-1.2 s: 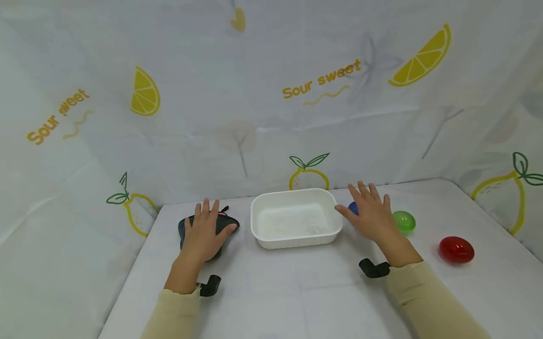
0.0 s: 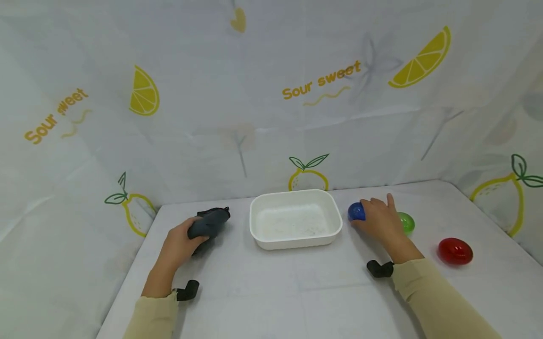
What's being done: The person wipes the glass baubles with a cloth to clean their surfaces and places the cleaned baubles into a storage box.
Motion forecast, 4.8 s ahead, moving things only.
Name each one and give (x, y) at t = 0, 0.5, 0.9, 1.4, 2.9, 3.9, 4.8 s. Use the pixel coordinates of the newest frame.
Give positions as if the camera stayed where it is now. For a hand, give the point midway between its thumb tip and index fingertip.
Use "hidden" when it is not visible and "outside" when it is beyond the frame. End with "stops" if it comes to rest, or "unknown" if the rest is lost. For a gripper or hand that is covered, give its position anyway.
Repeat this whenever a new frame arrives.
dark grey cloth with pink lining: (208, 227) (203, 204) (245, 204) (276, 217) (276, 229) stops
blue glass bauble: (357, 212) (356, 196) (310, 205) (292, 219) hidden (288, 226) (288, 226)
left hand: (209, 228) (203, 206) (242, 206) (277, 218) (287, 223) stops
right hand: (365, 214) (362, 197) (317, 206) (297, 221) (294, 231) stops

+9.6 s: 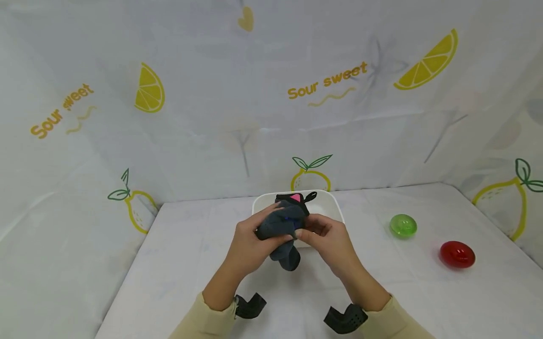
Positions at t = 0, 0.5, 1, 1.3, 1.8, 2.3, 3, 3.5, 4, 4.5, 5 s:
dark grey cloth with pink lining: (283, 227) (276, 229) (281, 229) (279, 237) (282, 226) (281, 226) (277, 226) (282, 226) (279, 233) (284, 227) (279, 233)

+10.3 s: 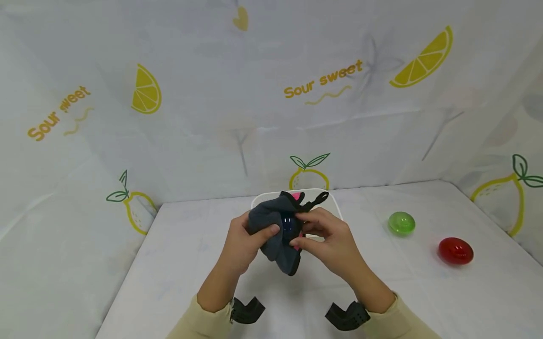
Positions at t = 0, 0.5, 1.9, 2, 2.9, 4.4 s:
dark grey cloth with pink lining: (275, 229) (281, 223) (284, 222) (285, 223) (278, 221) (283, 223)
blue glass bauble: (291, 225) (295, 217) (298, 212) (300, 214) (295, 220) (302, 219)
right hand: (301, 232) (303, 222) (309, 219) (309, 219) (309, 221) (305, 222)

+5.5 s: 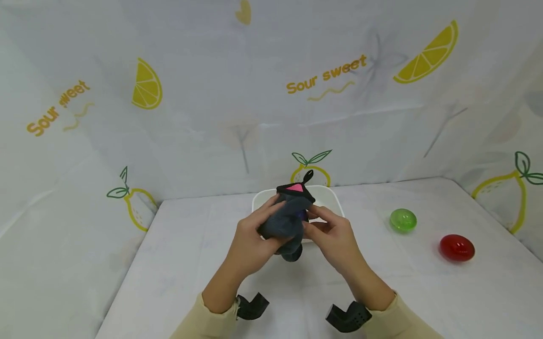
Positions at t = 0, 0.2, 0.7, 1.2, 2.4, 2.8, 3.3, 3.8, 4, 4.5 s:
dark grey cloth with pink lining: (286, 219) (280, 223) (280, 223) (295, 217) (279, 223) (284, 221) (278, 228) (279, 223) (283, 219) (285, 217)
blue glass bauble: (304, 216) (301, 220) (298, 220) hidden (298, 222) (302, 215) (297, 224) (299, 222) (301, 216) (300, 212)
left hand: (295, 219) (291, 219) (290, 221) (299, 225) (289, 222) (292, 217) (287, 228) (288, 223) (291, 218) (293, 217)

